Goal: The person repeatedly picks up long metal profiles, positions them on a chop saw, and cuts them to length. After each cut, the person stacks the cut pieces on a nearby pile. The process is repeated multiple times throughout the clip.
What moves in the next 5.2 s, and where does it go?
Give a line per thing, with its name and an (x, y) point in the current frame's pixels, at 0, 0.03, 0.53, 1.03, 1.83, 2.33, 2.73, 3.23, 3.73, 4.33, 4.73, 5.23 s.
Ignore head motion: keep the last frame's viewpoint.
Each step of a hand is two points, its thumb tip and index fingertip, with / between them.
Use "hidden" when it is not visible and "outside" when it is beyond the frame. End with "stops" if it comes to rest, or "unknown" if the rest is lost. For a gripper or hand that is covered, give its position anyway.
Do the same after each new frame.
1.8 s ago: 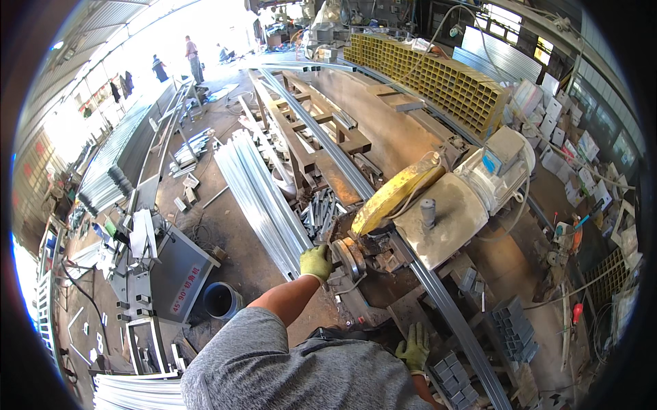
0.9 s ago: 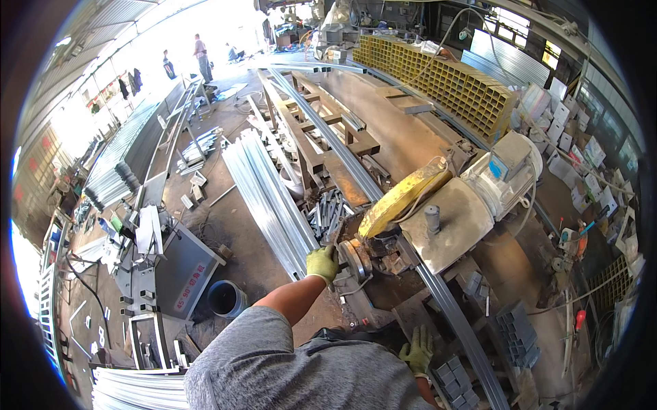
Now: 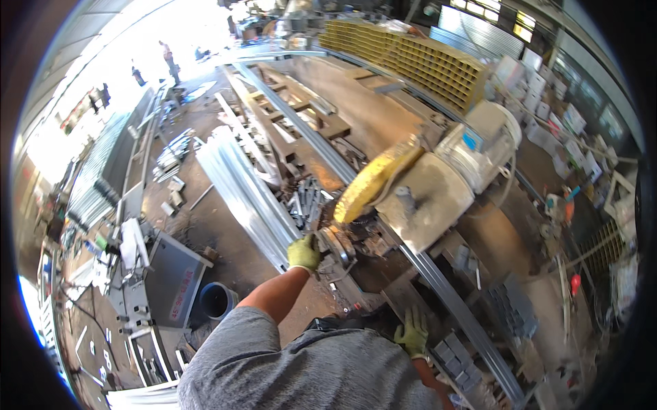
left hand: (315, 239)/(312, 239) (315, 239)/(312, 240) (312, 237)/(310, 236) (311, 237)/(309, 236) (316, 239)/(313, 238) (316, 238)/(313, 236) (316, 239)/(313, 237) (316, 238)/(313, 237) (317, 238)/(315, 237) (320, 239)/(317, 235) (318, 243)/(316, 234) (319, 255)/(312, 240)

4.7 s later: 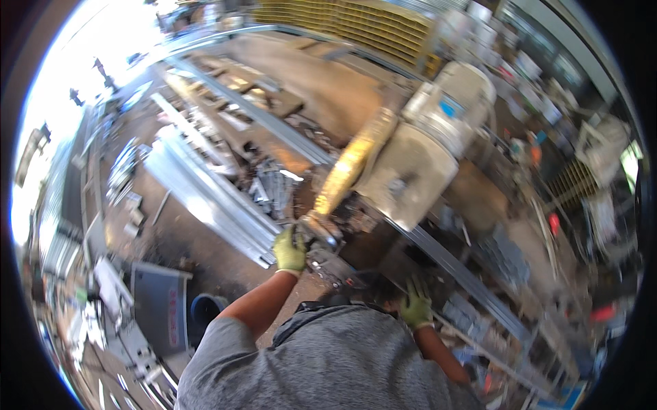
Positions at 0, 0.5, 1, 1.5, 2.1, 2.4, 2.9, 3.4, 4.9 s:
short bundle of square metal tubes: (459, 275) (459, 275) (459, 275) (459, 275) (465, 291) (468, 290) (508, 329) (459, 407) outside
saw vise handwheel: (301, 249) (295, 257) (288, 259) (301, 259) hidden hidden hidden hidden hidden
left hand: (300, 234)/(295, 225) (304, 246)/(293, 232) (268, 216)/(263, 222) (330, 264)/(335, 261) (404, 253)/(421, 233) (403, 249)/(417, 234) (473, 300)/(490, 287) (459, 309)/(484, 313) outside
right hand: (404, 299)/(409, 278) (401, 299)/(406, 280) (396, 298)/(403, 279) (437, 298)/(443, 286) (498, 319)/(494, 315) (503, 317)/(500, 312) (529, 350)/(527, 341) outside outside

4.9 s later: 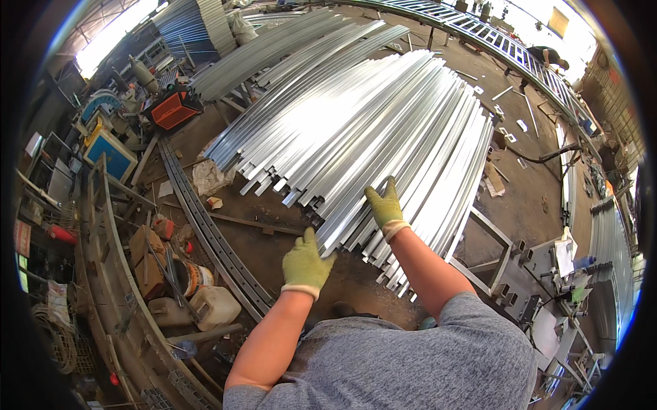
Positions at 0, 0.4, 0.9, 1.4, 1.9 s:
short bundle of square metal tubes: (378, 164) (382, 144) hidden hidden hidden
left hand: (330, 260)/(308, 235) (283, 322)/(272, 313) outside outside outside
right hand: (366, 188)/(389, 177) (388, 183)/(392, 169) (204, 243)/(193, 230) (224, 401)/(217, 403) outside

